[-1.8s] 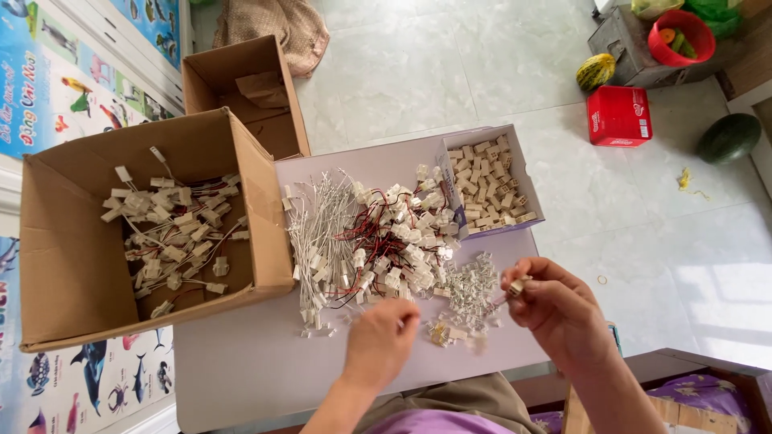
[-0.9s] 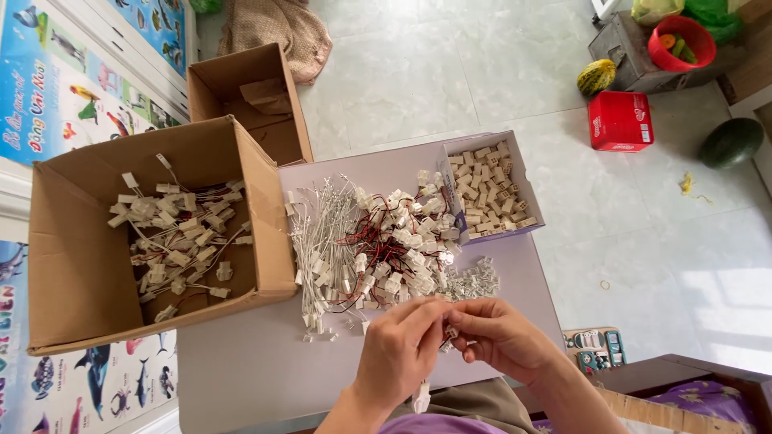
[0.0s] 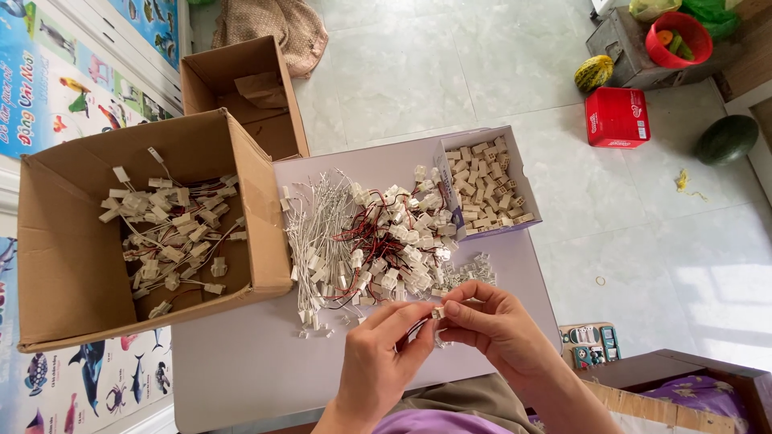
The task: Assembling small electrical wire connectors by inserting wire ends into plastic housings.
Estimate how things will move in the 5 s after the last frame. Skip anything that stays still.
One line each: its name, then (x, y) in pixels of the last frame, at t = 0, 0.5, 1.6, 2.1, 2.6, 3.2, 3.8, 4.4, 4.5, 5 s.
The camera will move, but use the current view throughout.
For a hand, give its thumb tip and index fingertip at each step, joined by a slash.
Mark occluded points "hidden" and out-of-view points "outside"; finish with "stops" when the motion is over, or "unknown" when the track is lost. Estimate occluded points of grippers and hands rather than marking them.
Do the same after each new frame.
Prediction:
red and black wire with white connectors: (427, 318) (429, 321) (384, 353) (415, 376) (404, 372) (431, 324) (435, 332) (429, 322) (426, 320) (475, 305)
white wire with white plug: hidden hidden (320, 310) (351, 290) (357, 297) (376, 390) (359, 423) (367, 408) (373, 405) (457, 317)
left hand: (431, 324)/(429, 305) (431, 330)/(429, 312) (326, 325)/(322, 330) (319, 291)/(330, 283) (344, 274)/(352, 268) (411, 311)/(424, 321) (417, 333)/(420, 351) (416, 317)/(422, 334) (414, 315)/(424, 332) (412, 323)/(411, 323)
right hand: (454, 302)/(449, 302) (454, 306)/(452, 307) (380, 317)/(373, 324) (390, 323)/(376, 336) (378, 343)/(375, 356) (426, 284)/(417, 293) (444, 274)/(430, 289) (424, 289)/(419, 290) (423, 289)/(415, 289) (502, 272)/(494, 279)

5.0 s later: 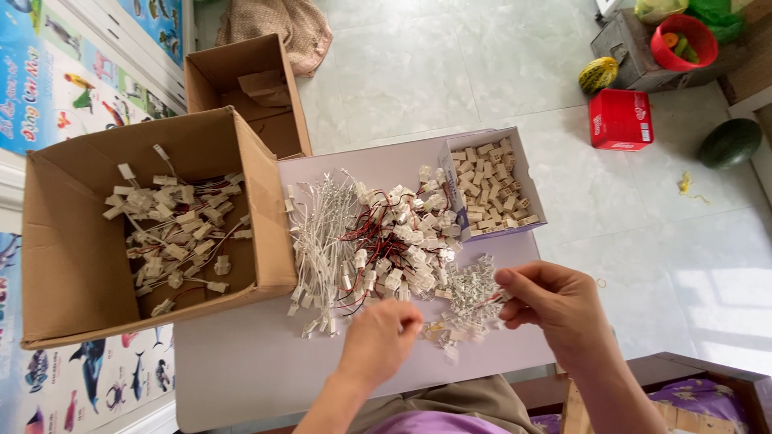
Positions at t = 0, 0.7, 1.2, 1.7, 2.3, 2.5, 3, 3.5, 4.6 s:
red and black wire with white connectors: (482, 306) (432, 338) (430, 336) (428, 344) (411, 330) (423, 315) (429, 313) hidden hidden
white wire with white plug: (464, 318) (414, 352) (415, 368) (416, 377) (382, 377) hidden hidden hidden hidden
left hand: (418, 324)/(417, 323) (422, 306)/(424, 310) (414, 300)/(419, 310) (429, 326)/(430, 302) (416, 309)/(420, 291) (431, 319)/(428, 298) (427, 321)/(425, 306) (191, 217)/(173, 207) (338, 270)/(349, 248)
right hand: (510, 274)/(501, 281) (440, 312)/(432, 315) (435, 313)/(428, 317) (444, 298)/(436, 307) (442, 291)/(432, 296) (447, 285)/(441, 288) (443, 299)/(441, 304) (471, 196)/(486, 179) (474, 198)/(475, 200)

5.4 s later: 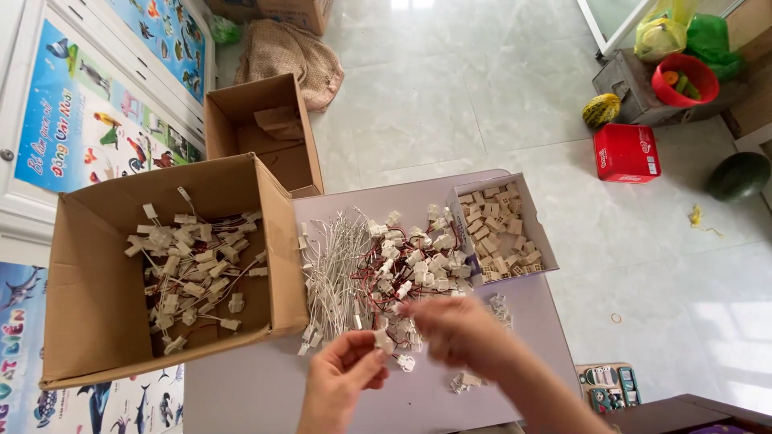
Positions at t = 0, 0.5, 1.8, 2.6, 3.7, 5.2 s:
red and black wire with white connectors: (386, 335) (419, 350) (423, 404) (403, 406) (408, 392) (414, 367)
handful of beige plastic housings: (469, 320) (458, 399) (482, 341) (460, 358) (453, 365) (466, 351)
left hand: (378, 350)/(381, 339) (366, 308)/(379, 301) (432, 362)/(446, 379) (417, 362)/(430, 374) (417, 376)/(425, 391) (420, 364)/(428, 384)
right hand: (420, 310)/(405, 314) (424, 367)/(410, 388) (443, 342)/(435, 350) (454, 351)/(430, 327) (438, 363)/(410, 335) (439, 347)/(427, 348)

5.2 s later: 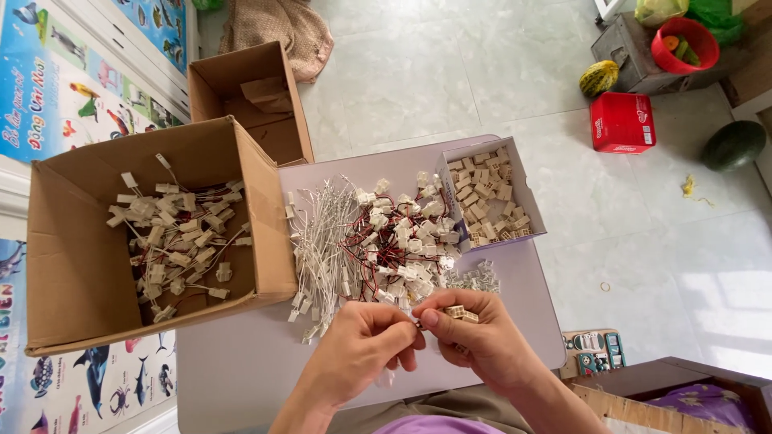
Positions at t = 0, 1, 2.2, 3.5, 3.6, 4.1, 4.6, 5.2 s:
red and black wire with white connectors: (408, 332) (482, 276) (452, 306) (421, 308) (418, 303) (371, 348) (388, 373) (415, 366)
handful of beige plastic housings: (460, 316) (541, 285) (497, 299) (481, 294) (479, 290) (406, 313) (425, 319) (449, 320)
white wire with white plug: hidden hidden hidden (316, 297) (313, 297) (350, 289) (356, 286) (380, 337)
left hand: (413, 327)/(421, 347) (446, 329)/(440, 326) (460, 315)/(454, 297) (321, 325)/(313, 319) (317, 328)/(312, 324) (362, 317)/(369, 312) (377, 307)/(393, 306) (375, 284)/(392, 291)
right hand: (432, 312)/(421, 314) (521, 274)/(508, 273) (472, 296)/(471, 305) (457, 288)/(450, 304) (452, 286)/(441, 295) (379, 322)/(382, 335) (405, 325)/(408, 341) (413, 334)/(399, 332)

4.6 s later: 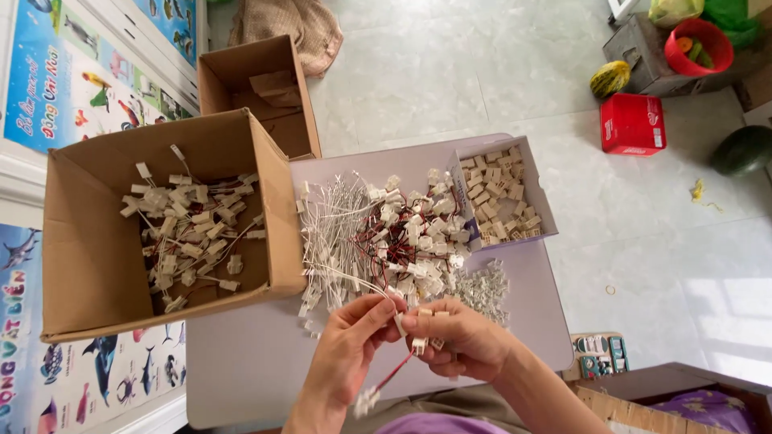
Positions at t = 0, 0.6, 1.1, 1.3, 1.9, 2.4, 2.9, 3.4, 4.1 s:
red and black wire with white connectors: (393, 371) (421, 365) (436, 332) (433, 332) (430, 335) (433, 327) (423, 311) (423, 311) (522, 300)
handful of beige plastic housings: (431, 318) (455, 320) (482, 291) (479, 296) (480, 295) (477, 289) (479, 293) (478, 304) (561, 296)
white wire with white plug: (362, 283) (386, 334) (387, 386) (386, 384) (417, 310) hidden hidden hidden (484, 327)
left hand: (383, 305)/(399, 305) (382, 282)/(398, 289) (421, 322)/(431, 337) (420, 319)/(429, 334) (412, 313)/(417, 327) (421, 340)/(408, 342) (418, 323)/(407, 326) (418, 316)/(412, 325) (455, 340)/(449, 333)
right hand: (410, 323)/(413, 340) (419, 332)/(405, 330) (441, 288)/(432, 297) (436, 295)/(427, 296) (443, 295)/(433, 300) (457, 280)/(444, 302) (447, 290)/(428, 298) (451, 289)/(429, 297) (571, 261)/(547, 279)

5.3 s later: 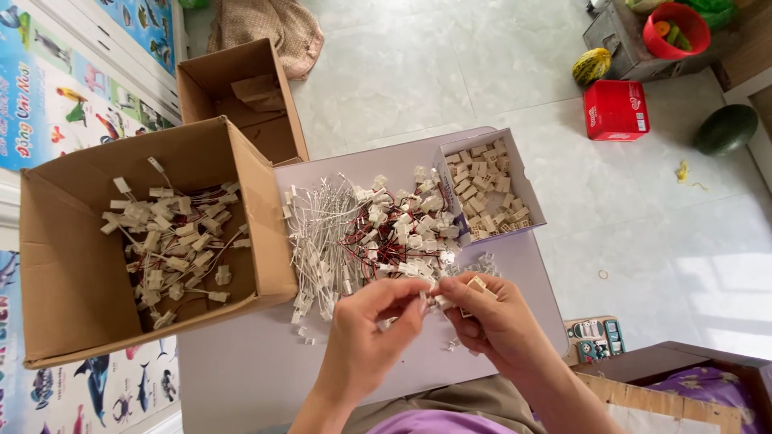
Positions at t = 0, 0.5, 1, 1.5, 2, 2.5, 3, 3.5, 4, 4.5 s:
red and black wire with white connectors: (432, 303) (433, 302) (316, 271) hidden hidden hidden hidden hidden hidden hidden
handful of beige plastic housings: (478, 289) (467, 301) (455, 304) (463, 307) (456, 329) (477, 319) (503, 306) (480, 324) (487, 322) (480, 333)
red and black wire with white plug: hidden hidden hidden hidden (409, 292) (414, 323) (438, 301) (431, 301) stops
left hand: (422, 311)/(426, 293) (424, 315)/(427, 291) (299, 293)/(311, 266) (396, 278)/(396, 269) (407, 279)/(413, 280) (411, 291)/(420, 294) (440, 314)/(437, 319) (424, 311)/(430, 319) (423, 323)/(421, 332) (423, 313)/(429, 316)
right hand: (447, 284)/(440, 299) (453, 290)/(445, 313) (433, 296)/(420, 306) (445, 267)/(436, 293) (427, 297)/(415, 313) (446, 318)/(433, 326) (459, 292)/(446, 296) (461, 282)/(433, 284) (467, 295)/(444, 270) (451, 307)/(429, 287)

